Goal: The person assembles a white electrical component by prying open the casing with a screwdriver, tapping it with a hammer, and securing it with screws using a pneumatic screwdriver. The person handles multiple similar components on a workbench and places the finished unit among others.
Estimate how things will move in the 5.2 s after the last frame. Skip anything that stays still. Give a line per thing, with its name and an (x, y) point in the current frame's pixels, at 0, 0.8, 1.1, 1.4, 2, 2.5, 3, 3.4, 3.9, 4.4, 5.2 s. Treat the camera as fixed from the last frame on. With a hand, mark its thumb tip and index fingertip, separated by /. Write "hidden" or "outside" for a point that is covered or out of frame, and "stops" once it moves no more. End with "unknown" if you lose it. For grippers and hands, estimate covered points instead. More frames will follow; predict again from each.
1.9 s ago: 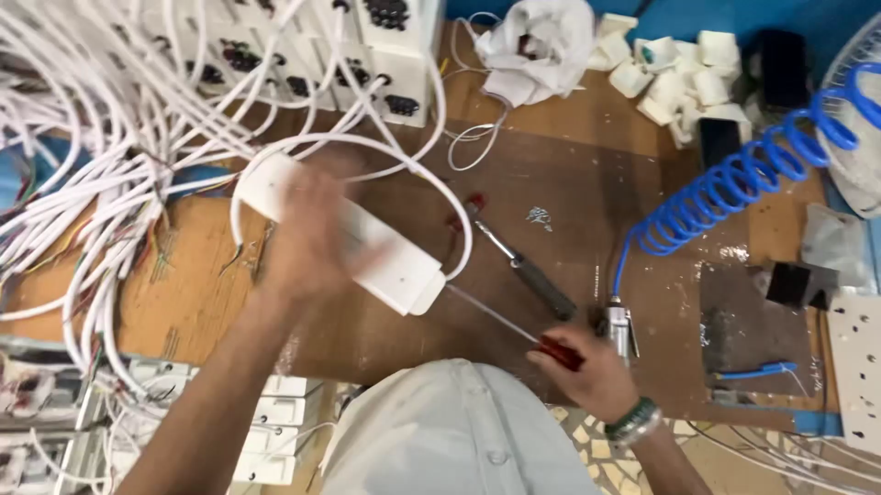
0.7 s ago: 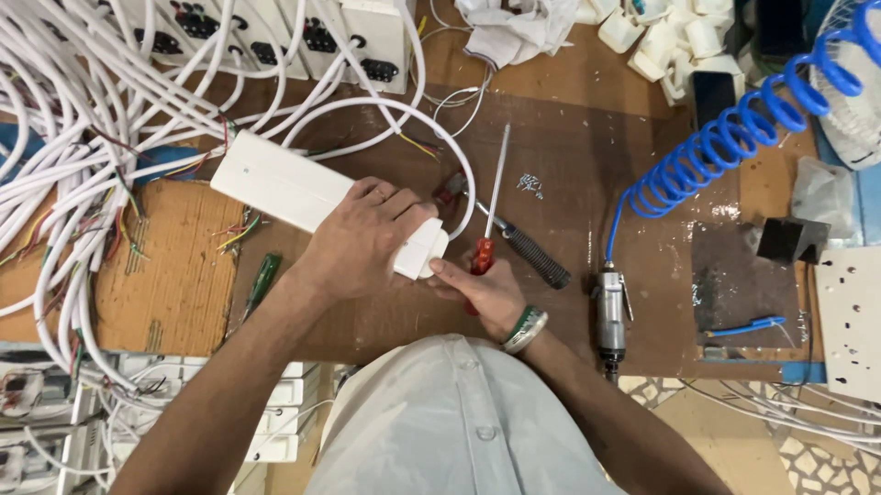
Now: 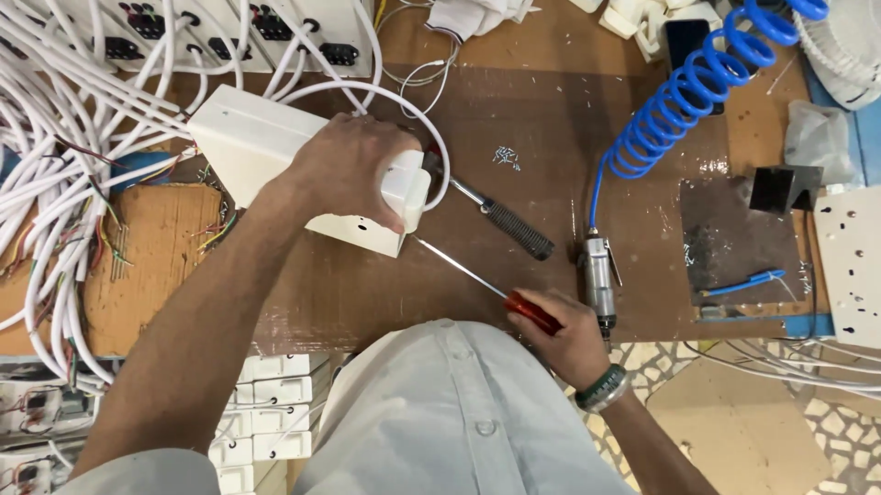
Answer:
white rectangular electrical casing with cable: (306, 168) (331, 181) (326, 184) stops
long red-handled screwdriver: (493, 287) (493, 289) (490, 287) (490, 281) (493, 274) (497, 272) (493, 274) (498, 267) stops
left hand: (397, 236)/(415, 151) (312, 106)/(258, 74) (273, 123)/(253, 119) (265, 119)/(250, 116) (265, 116)/(254, 116) (263, 117)/(256, 118) (262, 115)/(256, 113) (261, 115)/(253, 116) stops
right hand: (510, 318)/(515, 290) (514, 314)/(533, 299) (507, 306)/(521, 301) (520, 281)/(516, 297) (513, 292)/(526, 280) (520, 296)/(532, 286) (518, 311)/(533, 290) (522, 289)/(520, 281) (522, 287)/(532, 273) (517, 285)/(537, 275) (513, 280)/(523, 265)

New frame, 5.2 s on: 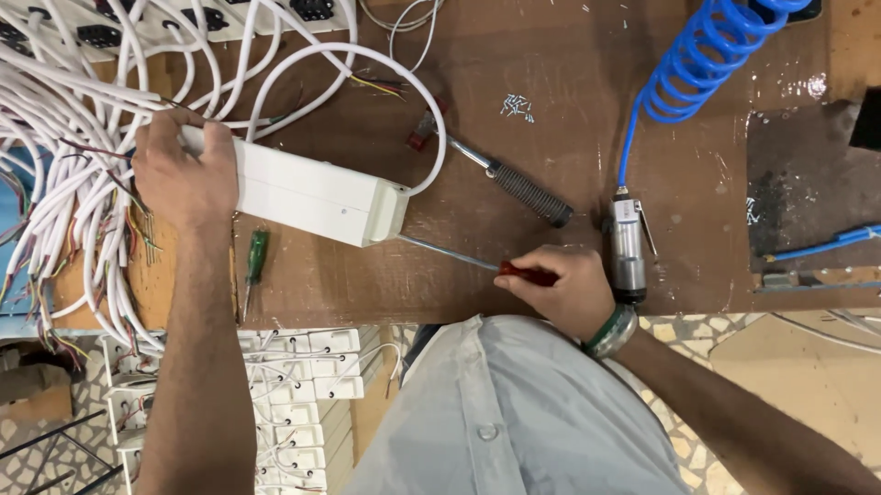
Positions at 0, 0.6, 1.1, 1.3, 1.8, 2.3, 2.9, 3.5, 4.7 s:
white rectangular electrical casing with cable: (292, 187) (282, 186) (295, 193) (300, 196) (253, 195) (287, 194) (302, 207) (294, 233) (251, 218)
long red-handled screwdriver: (483, 263) (472, 263) (470, 284) (467, 294) (468, 277) (480, 265) (480, 265) (470, 278) (464, 279)
left hand: (207, 129)/(199, 126) (197, 128)/(190, 131) (227, 136)/(208, 131) (234, 137)/(217, 136) (384, 213)/(368, 204) (391, 200)/(375, 192) (390, 182)/(374, 170) (367, 182)/(356, 199) (359, 179)/(350, 185)
right hand: (504, 282)/(513, 265) (494, 284)/(506, 264) (499, 307)/(504, 287) (492, 298)/(501, 327) (493, 281)/(506, 307) (498, 276)/(500, 277) (501, 281)/(514, 271) (497, 270)/(497, 289) (483, 280)/(486, 285)

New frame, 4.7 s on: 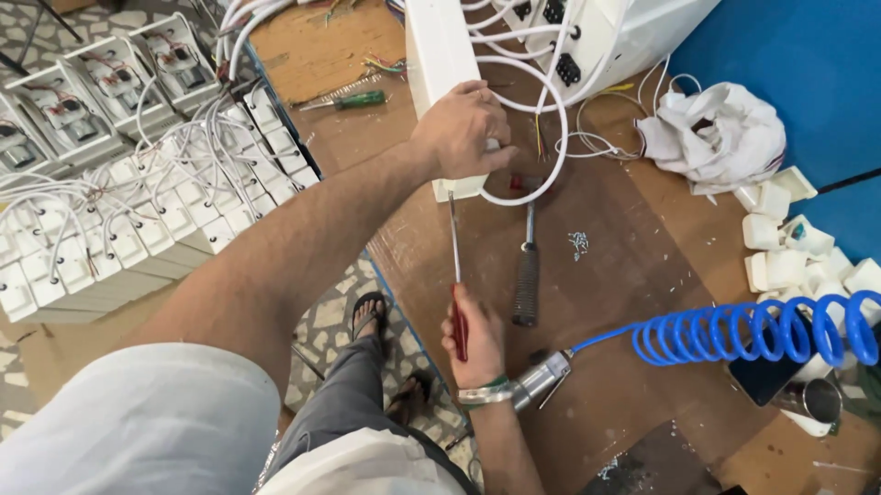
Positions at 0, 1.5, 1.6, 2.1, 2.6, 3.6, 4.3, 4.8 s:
white rectangular electrical casing with cable: (446, 85) (443, 90) (440, 89) (439, 83) (438, 83) (407, 68) (421, 95) (429, 88)
long red-handled screwdriver: (457, 278) (462, 269) (466, 264) (461, 269) (462, 271) (487, 262) (463, 220) (461, 211)
left hand: (508, 152)/(497, 149) (494, 154)/(488, 154) (493, 151)/(485, 154) (495, 151)/(490, 151) (495, 151)/(488, 150) (443, 86)/(474, 77) (431, 90)/(459, 83) (434, 99)/(465, 94)
right hand: (465, 292)/(459, 300) (456, 298)/(466, 298) (462, 289)/(477, 280) (458, 298)/(462, 289) (470, 291)/(461, 292) (467, 248)/(470, 254) (447, 203)/(449, 223) (447, 194)/(448, 213)

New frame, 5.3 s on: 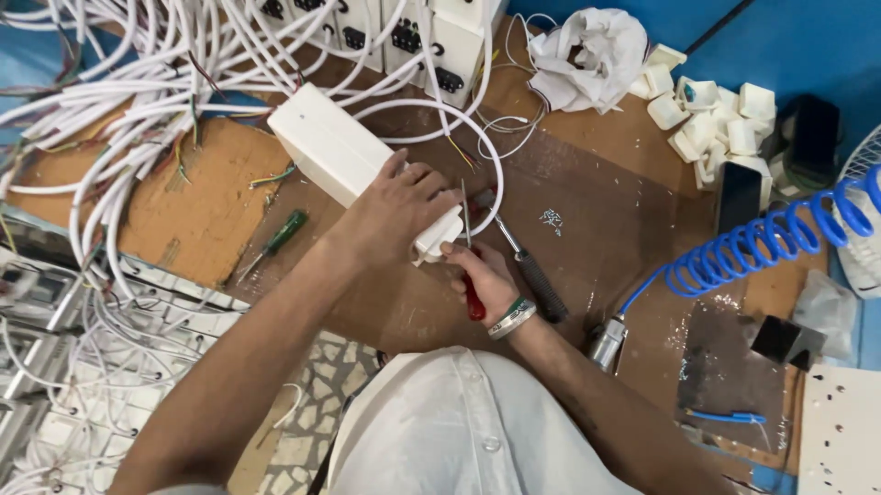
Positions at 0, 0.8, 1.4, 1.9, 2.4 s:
white rectangular electrical casing with cable: (363, 172) (407, 223) (331, 231) (333, 218) (341, 222)
long red-handled screwdriver: (469, 252) (665, 238) (623, 204) (598, 184) (475, 169)
left hand: (409, 253)/(447, 200) (393, 283)/(339, 189) (341, 274)/(292, 217) (347, 266)/(297, 209) (353, 266)/(306, 207)
right hand: (446, 247)/(452, 254) (725, 276)/(697, 206) unknown

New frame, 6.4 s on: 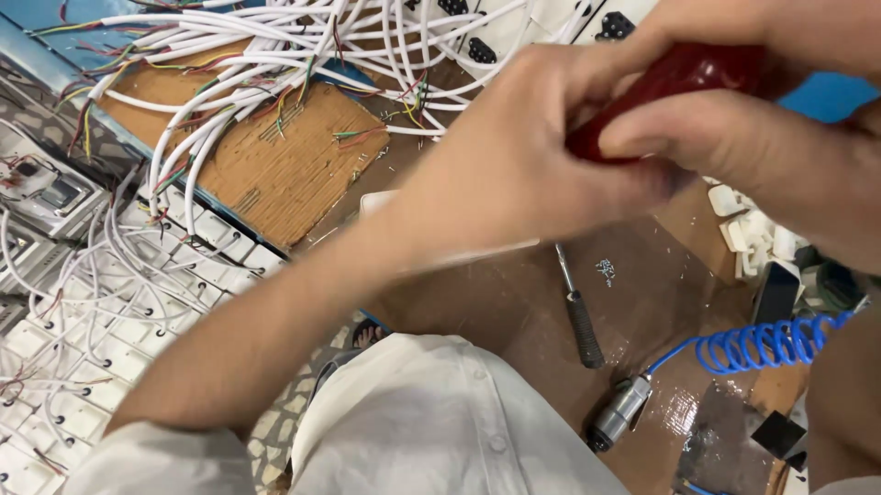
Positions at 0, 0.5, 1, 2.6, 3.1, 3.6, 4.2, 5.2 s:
white rectangular electrical casing with cable: (447, 247) (447, 247) (480, 222) (467, 229) (469, 232) (462, 234) (415, 374) outside
long red-handled screwdriver: (606, 131) (573, 182) (594, 193) hidden (708, 256) (488, 304) stops
left hand: (665, 210)/(683, 156) (606, 260)/(590, 233) (461, 259)/(462, 187) (452, 263)/(468, 197) (411, 295)/(403, 197) (432, 284)/(396, 201) (432, 414)/(369, 358) unknown

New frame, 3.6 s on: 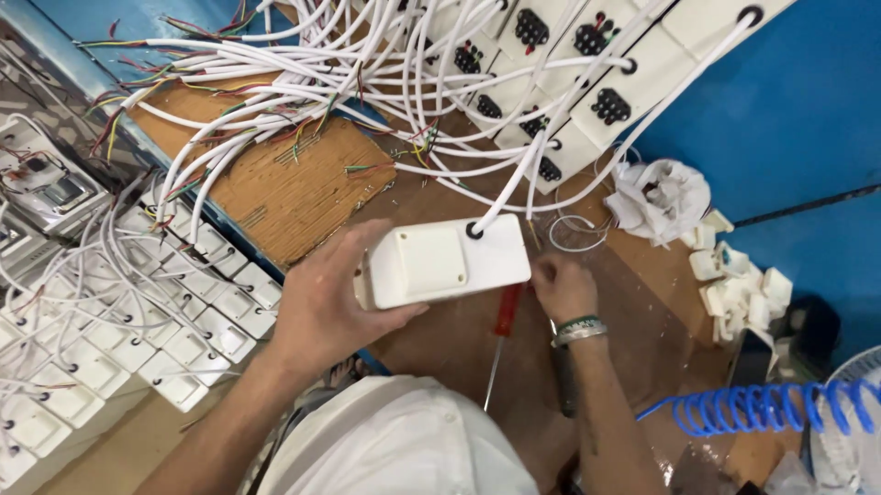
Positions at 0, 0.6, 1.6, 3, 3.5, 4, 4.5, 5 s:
white rectangular electrical casing with cable: (446, 261) (391, 387) outside outside outside outside outside outside
left hand: (414, 307)/(389, 226) (404, 429)/(350, 368) unknown
right hand: (539, 273)/(540, 266) (462, 215)/(438, 203) outside (261, 309)/(272, 295) (271, 316)/(282, 310) (266, 324)/(281, 320) (260, 338)/(276, 334) (265, 352)/(279, 349)

